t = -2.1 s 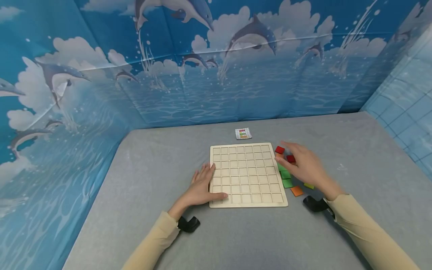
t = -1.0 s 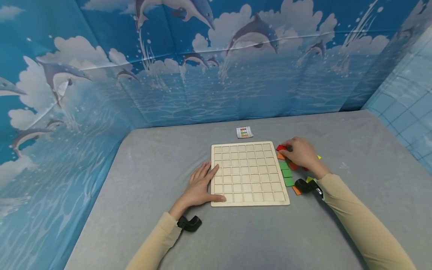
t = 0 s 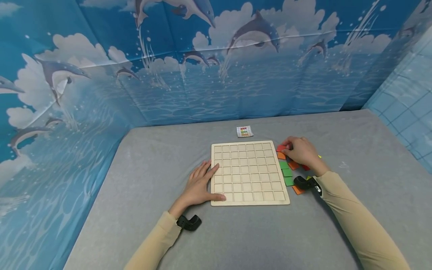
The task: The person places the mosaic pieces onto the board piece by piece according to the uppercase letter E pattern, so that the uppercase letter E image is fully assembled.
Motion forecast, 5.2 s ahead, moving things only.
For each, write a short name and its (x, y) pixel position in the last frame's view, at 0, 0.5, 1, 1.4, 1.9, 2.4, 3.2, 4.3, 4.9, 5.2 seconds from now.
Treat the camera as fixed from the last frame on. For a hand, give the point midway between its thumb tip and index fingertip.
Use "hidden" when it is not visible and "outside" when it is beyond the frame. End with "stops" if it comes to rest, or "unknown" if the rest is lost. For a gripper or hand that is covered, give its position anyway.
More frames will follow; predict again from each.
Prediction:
red square tile: (281, 149) (281, 148) (266, 148) (245, 155) (235, 154) stops
right hand: (289, 149) (289, 150) (272, 149) (253, 155) (242, 153) (242, 153) (250, 156) (293, 156) (298, 156) (299, 156)

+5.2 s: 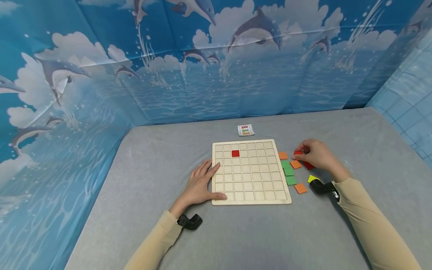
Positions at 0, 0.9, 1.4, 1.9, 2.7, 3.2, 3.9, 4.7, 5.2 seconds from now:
red square tile: (298, 153) (281, 147) (252, 151) (244, 153) stops
right hand: (301, 155) (284, 150) (259, 153) (252, 151) (253, 152) (253, 152) (260, 159) (294, 159) (307, 160)

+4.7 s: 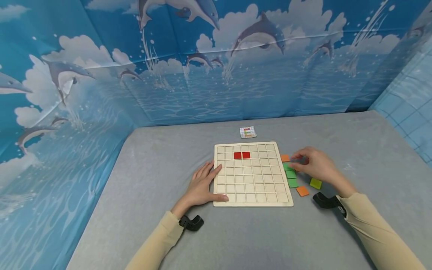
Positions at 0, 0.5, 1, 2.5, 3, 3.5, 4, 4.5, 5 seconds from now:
red square tile: (311, 167) (311, 167) (312, 165) (308, 159) (279, 155) (261, 152) (255, 154) stops
right hand: (297, 163) (309, 163) (315, 165) (312, 159) (285, 155) (268, 153) (261, 153) stops

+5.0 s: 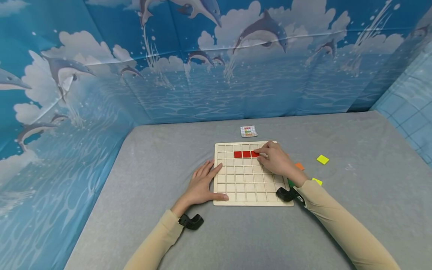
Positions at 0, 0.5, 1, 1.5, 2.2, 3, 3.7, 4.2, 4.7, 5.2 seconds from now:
yellow square tile: (323, 160) (323, 160) (323, 160) (323, 160) (323, 161) (310, 160) (262, 159) (242, 161) (238, 163) (238, 163)
right hand: (263, 155) (268, 161) (299, 153) (324, 156) (329, 164) (316, 161) (270, 158) (251, 160) (246, 161) (246, 160)

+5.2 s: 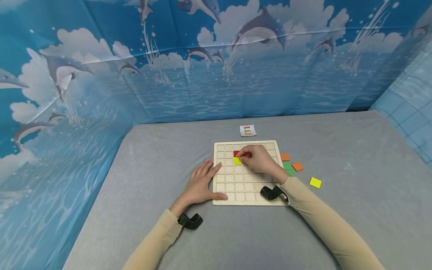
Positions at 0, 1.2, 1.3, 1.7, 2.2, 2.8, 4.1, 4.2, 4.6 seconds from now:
green square tile: (288, 165) (288, 165) (288, 165) (288, 165) (288, 165) (288, 165) (288, 164) (285, 164) (263, 166)
right hand: (245, 158) (249, 165) (252, 164) (269, 164) (289, 168) (292, 168) (294, 167) (291, 167) (269, 168)

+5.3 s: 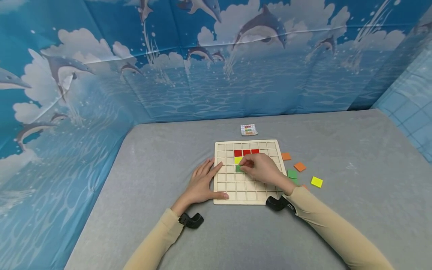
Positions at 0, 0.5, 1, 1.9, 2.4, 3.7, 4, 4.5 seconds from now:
green square tile: (292, 174) (292, 174) (292, 174) (293, 174) (293, 173) (289, 170) (272, 168) (250, 167)
right hand: (247, 168) (246, 167) (247, 171) (282, 170) (295, 175) (294, 167) (277, 167) (258, 166)

